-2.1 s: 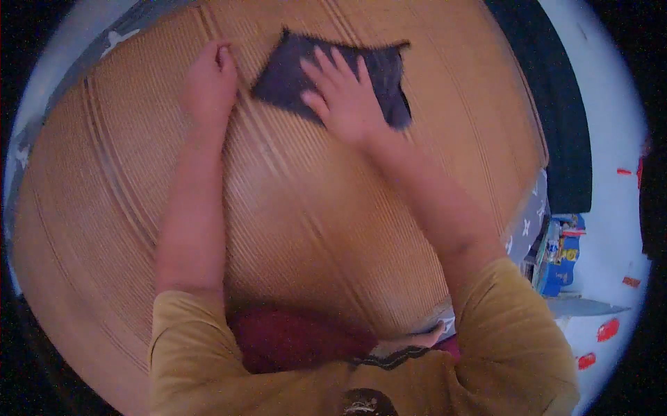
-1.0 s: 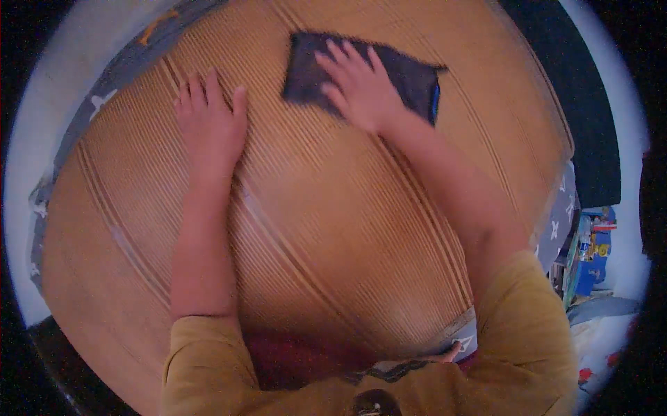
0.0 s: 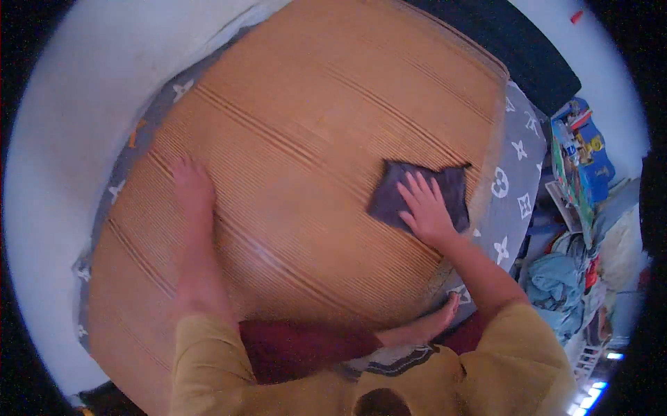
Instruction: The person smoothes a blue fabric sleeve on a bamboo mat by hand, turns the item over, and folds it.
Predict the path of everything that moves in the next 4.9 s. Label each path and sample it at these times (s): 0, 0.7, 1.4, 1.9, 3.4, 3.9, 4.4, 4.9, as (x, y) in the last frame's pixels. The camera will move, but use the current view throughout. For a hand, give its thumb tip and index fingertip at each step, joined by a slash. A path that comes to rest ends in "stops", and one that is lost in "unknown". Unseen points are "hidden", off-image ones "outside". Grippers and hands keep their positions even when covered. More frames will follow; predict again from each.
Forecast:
dark gray and blue cloth: (419, 198) (333, 115) (287, 98) (305, 102) (404, 256) (269, 151) (222, 109) (406, 250)
left hand: (204, 167)/(188, 155) (236, 203)/(222, 179) (235, 199)/(224, 178) (237, 194)/(225, 174) (242, 189)/(228, 169) (246, 187)/(228, 168) (255, 182)/(234, 161) (235, 184)/(220, 165)
right hand: (403, 214)/(402, 185) (304, 127)/(300, 103) (282, 125)/(280, 102) (302, 99)/(302, 81) (398, 282)/(406, 273) (258, 166)/(260, 158) (212, 120)/(215, 109) (402, 271)/(408, 263)

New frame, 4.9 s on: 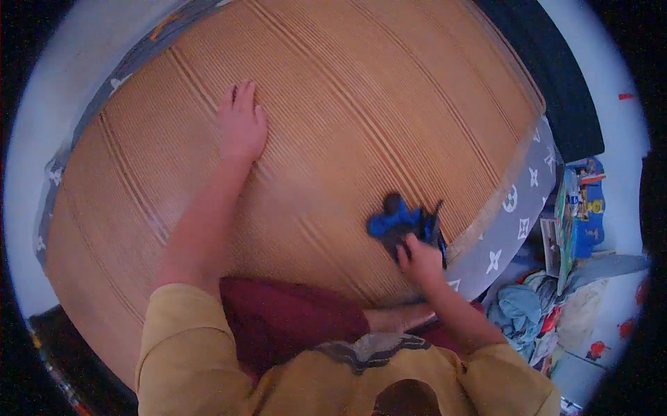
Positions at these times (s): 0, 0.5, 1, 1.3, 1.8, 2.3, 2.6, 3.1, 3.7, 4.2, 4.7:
dark gray and blue cloth: (409, 231) (358, 128) (287, 29) (355, 99) (433, 207) (334, 47) (342, 54) (467, 200) (424, 75) (417, 151) (388, 236)
left hand: (257, 107)/(249, 83) (253, 112)/(244, 88) (256, 114)/(248, 89) (269, 112)/(256, 88) (250, 112)/(243, 88) (251, 118)/(247, 91) (245, 115)/(243, 87) (244, 111)/(241, 89) (250, 115)/(247, 89) (245, 108)/(243, 82) (265, 118)/(252, 95)
right hand: (399, 250)/(406, 244) (344, 140)/(350, 128) (273, 30)/(278, 19) (346, 110)/(351, 97) (422, 220)/(435, 205) (314, 48)/(319, 40) (324, 60)/(333, 55) (458, 212)/(465, 209) (410, 72)/(416, 71) (399, 164)/(405, 157) (366, 252)/(373, 244)

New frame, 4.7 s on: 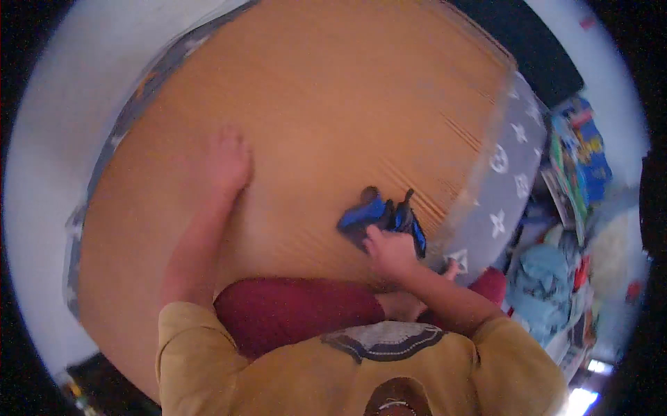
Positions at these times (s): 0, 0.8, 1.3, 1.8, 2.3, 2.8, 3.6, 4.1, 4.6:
dark gray and blue cloth: (382, 223) (199, 69) (333, 183) (348, 220) (180, 92) (244, 155) (297, 181) (211, 62) (331, 172)
left hand: (244, 146)/(230, 129) (225, 158)/(201, 138) (201, 154)/(182, 140) (200, 151)/(184, 138) (199, 166)/(179, 144) (184, 164)/(161, 147) (193, 168)/(181, 148) (204, 158)/(187, 137) (192, 162)/(181, 146)
right hand: (365, 243)/(371, 234) (179, 82)/(178, 69) (338, 206)/(323, 187) (351, 239)/(334, 224) (164, 106)/(167, 100) (249, 180)/(236, 167) (294, 200)/(284, 186) (196, 68)/(200, 63) (338, 194)/(319, 177)

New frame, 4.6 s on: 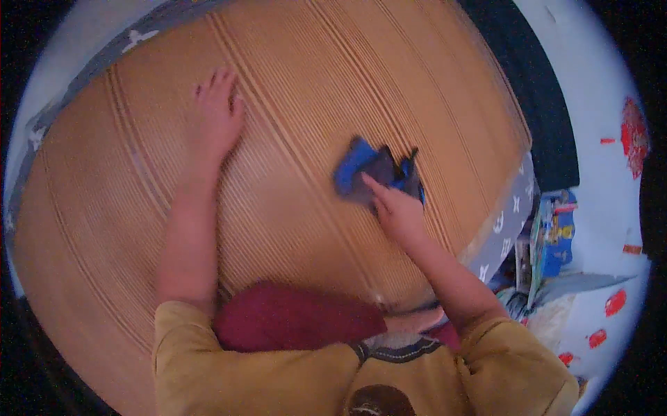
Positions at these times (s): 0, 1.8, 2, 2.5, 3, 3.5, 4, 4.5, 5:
dark gray and blue cloth: (379, 179) (394, 287) (378, 266) (246, 38) (282, 96) (387, 272) (271, 71) (249, 46) (367, 148)
left hand: (234, 97)/(230, 73) (212, 90)/(208, 65) (218, 87)/(216, 62) (222, 94)/(205, 64) (221, 89)/(199, 66) (214, 88)/(195, 53) (220, 91)/(203, 60) (211, 97)/(192, 62) (211, 90)/(195, 55)
right hand: (376, 203)/(365, 179) (387, 305)/(378, 292) (377, 283)/(364, 270) (230, 48)/(227, 41) (273, 120)/(266, 99) (379, 293)/(372, 274) (251, 83)/(243, 70) (236, 60)/(232, 47) (393, 133)/(362, 128)

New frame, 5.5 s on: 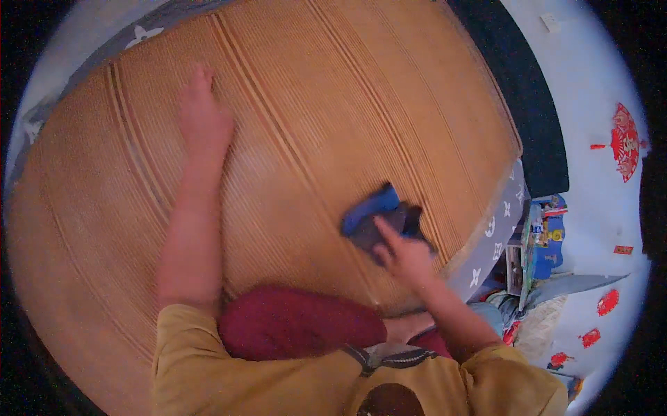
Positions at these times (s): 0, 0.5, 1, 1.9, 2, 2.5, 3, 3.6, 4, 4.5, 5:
dark gray and blue cloth: (388, 225) (307, 76) (327, 100) (370, 170) (372, 169) (372, 159) (381, 262) (315, 185) (303, 181) (368, 292) (295, 144)
left hand: (209, 99)/(204, 67) (215, 109)/(209, 74) (212, 102)/(210, 76) (222, 227)/(221, 192) (222, 233)/(220, 198) (218, 226)/(215, 189) (236, 213)/(236, 178) unknown
right hand: (382, 242)/(385, 213) (284, 81)/(281, 65) (317, 115)/(315, 97) (357, 185)/(352, 165) (358, 183)/(355, 162) (358, 167)/(355, 148) (367, 283)/(365, 264) (290, 195)/(285, 175) (281, 199)/(281, 179) (349, 305)/(352, 282) (266, 151)/(271, 132)

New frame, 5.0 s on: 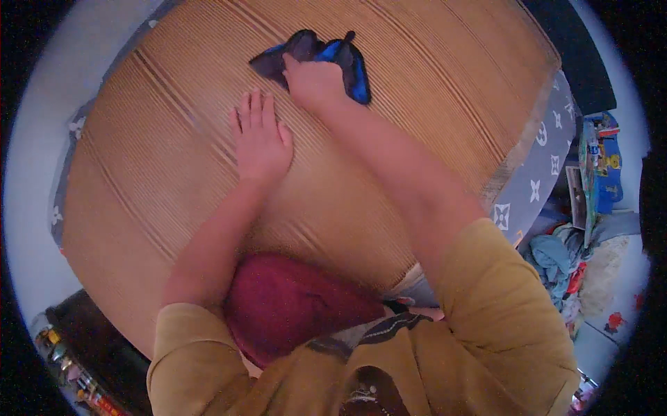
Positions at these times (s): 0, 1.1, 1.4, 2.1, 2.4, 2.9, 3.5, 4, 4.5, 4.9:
dark gray and blue cloth: (315, 64) (360, 132) (302, 54) (423, 217) (394, 163) (317, 46) (407, 208) (355, 137) (321, 75) (434, 225)
right hand: (288, 76)/(289, 60) (339, 149)/(340, 120) (276, 66)/(280, 50) (408, 239)/(410, 212) (375, 177)/(378, 147) (294, 56)/(298, 40) (406, 243)/(405, 219) (344, 148)/(340, 136) (304, 82)/(307, 69) (424, 238)/(426, 223)

